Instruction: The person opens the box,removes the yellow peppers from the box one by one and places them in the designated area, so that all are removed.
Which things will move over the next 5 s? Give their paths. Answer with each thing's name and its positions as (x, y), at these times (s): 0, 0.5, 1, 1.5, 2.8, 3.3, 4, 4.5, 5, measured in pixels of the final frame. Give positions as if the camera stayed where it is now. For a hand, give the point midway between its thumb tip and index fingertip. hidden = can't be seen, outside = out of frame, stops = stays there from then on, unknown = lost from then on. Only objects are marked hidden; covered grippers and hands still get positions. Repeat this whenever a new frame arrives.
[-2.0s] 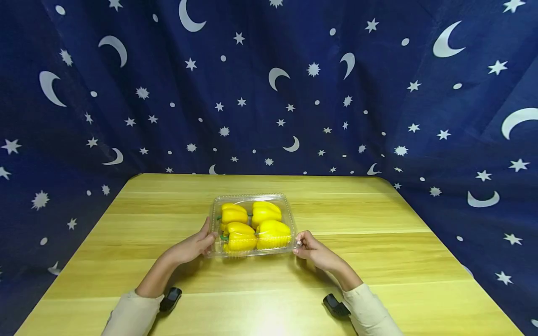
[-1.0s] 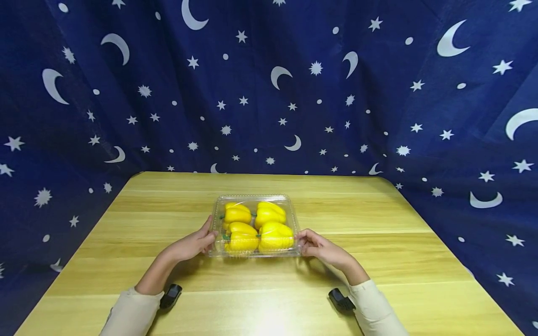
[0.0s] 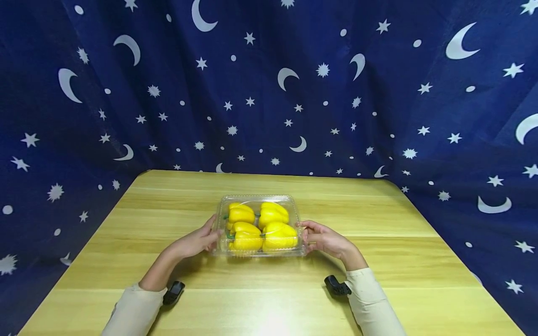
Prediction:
left hand: (223, 222) (216, 231) (214, 239) (218, 241) (217, 247) (221, 246) (220, 252) stops

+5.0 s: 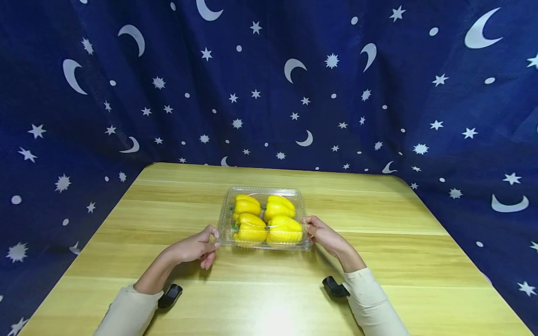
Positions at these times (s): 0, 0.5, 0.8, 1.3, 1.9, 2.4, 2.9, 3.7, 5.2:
clear plastic clamshell box: (264, 217) (262, 216) (262, 217) (261, 218) (257, 224) (255, 225) (255, 223) (258, 208) (260, 204)
left hand: (223, 245) (224, 235) (219, 233) (217, 221) (215, 233) stops
right hand: (310, 227) (306, 230) (307, 229) (306, 230) (305, 231) (310, 240) (309, 222) (310, 183) (304, 173)

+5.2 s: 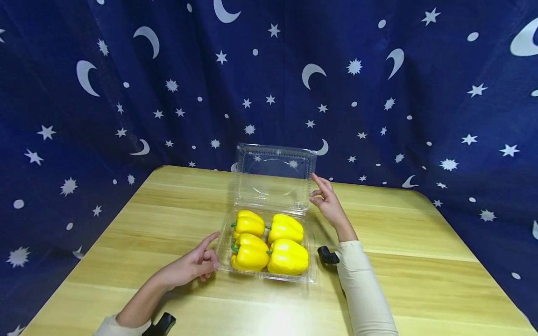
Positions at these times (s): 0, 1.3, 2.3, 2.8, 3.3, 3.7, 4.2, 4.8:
clear plastic clamshell box: (270, 217) (270, 220) (268, 225) stops
right hand: (318, 186) (315, 191) (313, 198) (315, 198) (314, 193) (293, 203) (278, 218) (277, 223)

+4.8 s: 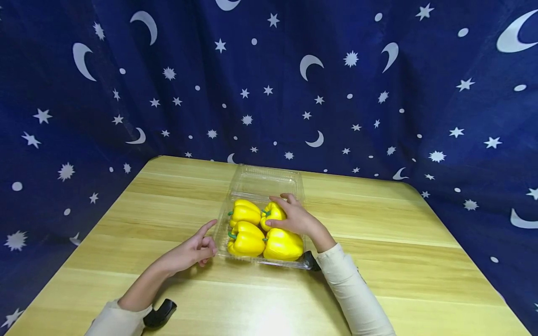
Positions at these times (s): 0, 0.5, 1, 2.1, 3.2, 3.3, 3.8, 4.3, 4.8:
yellow bell pepper: (276, 215) (275, 213) (279, 204) (304, 204) (325, 201) (325, 202) (322, 204) stops
right hand: (274, 211) (274, 211) (279, 201) (304, 201) (328, 201) stops

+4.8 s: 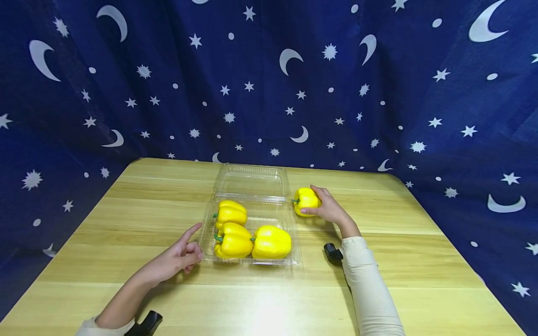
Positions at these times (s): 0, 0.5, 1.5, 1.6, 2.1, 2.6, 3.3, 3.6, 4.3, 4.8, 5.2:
yellow bell pepper: (272, 243) (272, 243) (272, 243) (272, 243) (272, 243) (272, 243) (271, 243) (272, 238) (277, 231) (289, 221) (311, 204)
right hand: (312, 199) (313, 199) (303, 208) (298, 213) (279, 234) (273, 241) (273, 242) (277, 239) (285, 233) (296, 224) (319, 205)

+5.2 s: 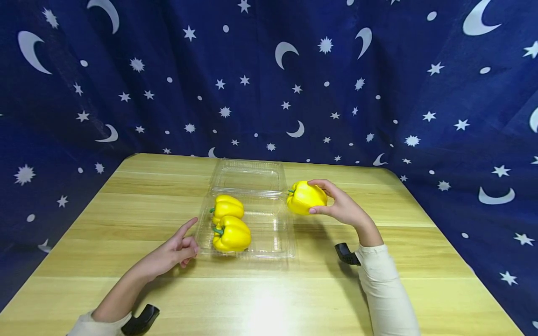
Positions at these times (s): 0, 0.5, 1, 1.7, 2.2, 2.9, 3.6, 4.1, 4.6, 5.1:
yellow bell pepper: (307, 198) (336, 187) (343, 189) (342, 196) (338, 197) stops
right hand: (315, 199) (344, 186) (352, 187) (350, 193) (346, 195) (348, 194) (347, 194) (348, 193) (340, 189) (299, 195)

